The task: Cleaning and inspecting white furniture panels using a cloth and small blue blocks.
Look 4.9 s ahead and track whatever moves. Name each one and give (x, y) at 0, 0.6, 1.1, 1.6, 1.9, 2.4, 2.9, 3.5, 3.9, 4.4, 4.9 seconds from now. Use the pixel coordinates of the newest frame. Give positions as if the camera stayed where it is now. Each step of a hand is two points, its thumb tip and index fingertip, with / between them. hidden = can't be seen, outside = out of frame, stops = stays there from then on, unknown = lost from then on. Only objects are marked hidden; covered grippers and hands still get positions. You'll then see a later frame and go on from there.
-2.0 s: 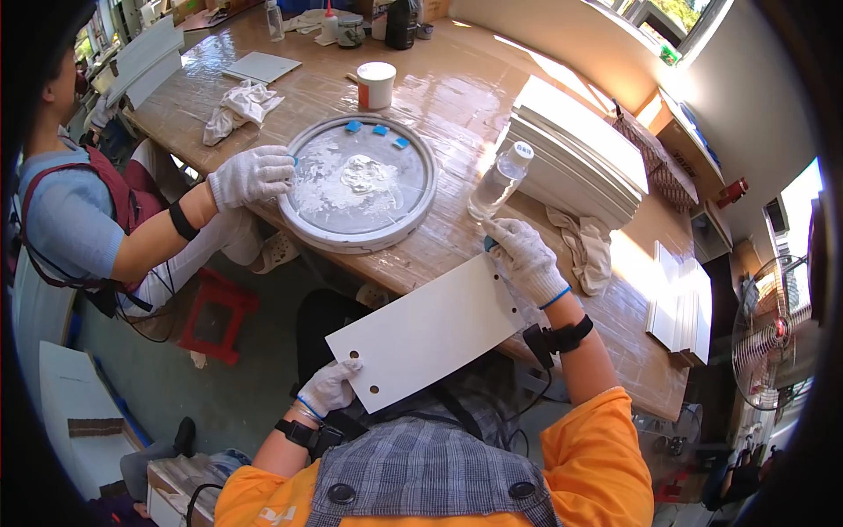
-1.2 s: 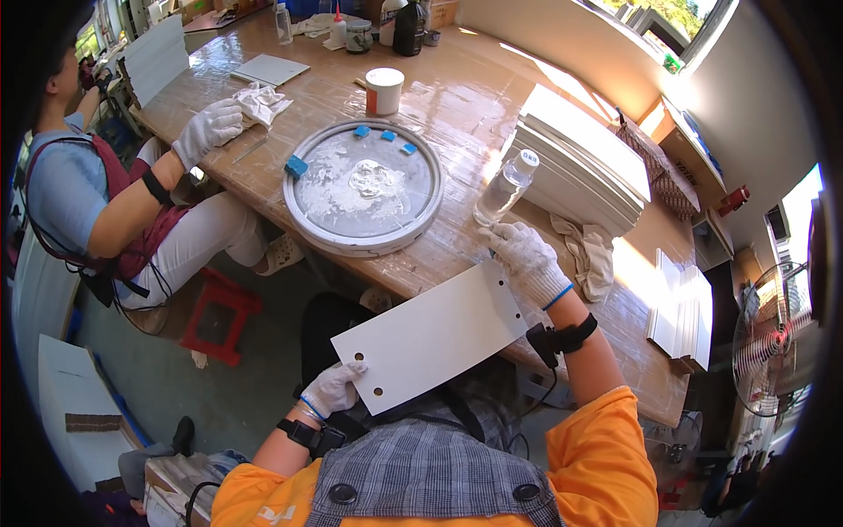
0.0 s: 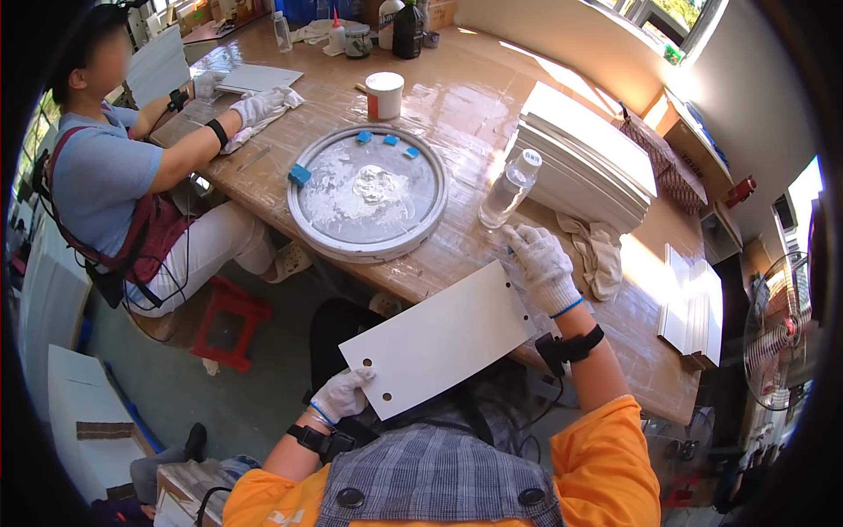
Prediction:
small blue block: (510, 249) (404, 215) (392, 221) stops
right hand: (515, 261)/(501, 234) (406, 251)/(396, 214) (377, 275)/(386, 225) (437, 323)/(445, 320) (443, 324)/(452, 324) stops

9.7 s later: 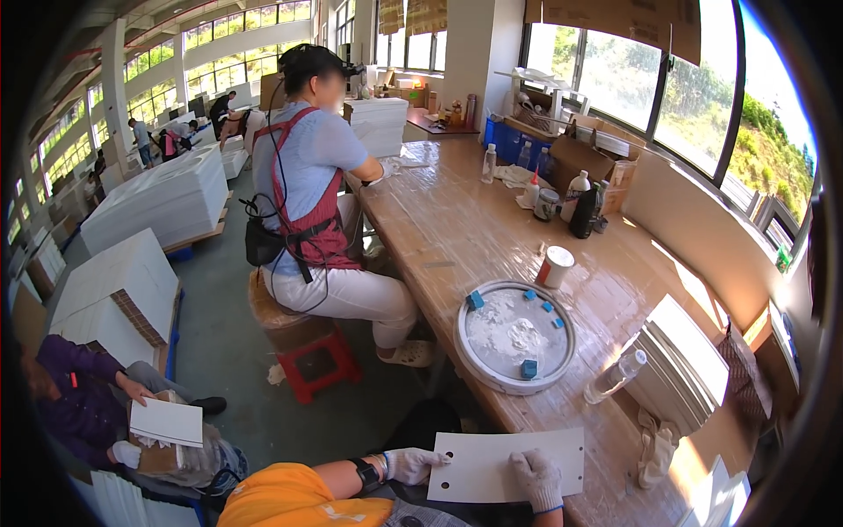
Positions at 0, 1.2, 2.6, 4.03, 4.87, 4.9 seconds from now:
white panel with drilled holes: (506, 466) (505, 466) (539, 482) (671, 492) (705, 504) (705, 504)
left hand: (445, 461)/(458, 463) (448, 460)/(463, 463) (457, 486)/(489, 487) (647, 494)/(650, 494) (561, 449)/(567, 443) (561, 449)/(566, 443)
right hand: (512, 458)/(519, 463) (517, 457)/(521, 459) (613, 498)/(596, 487) outside (695, 521)/(695, 518) (695, 522)/(693, 519)

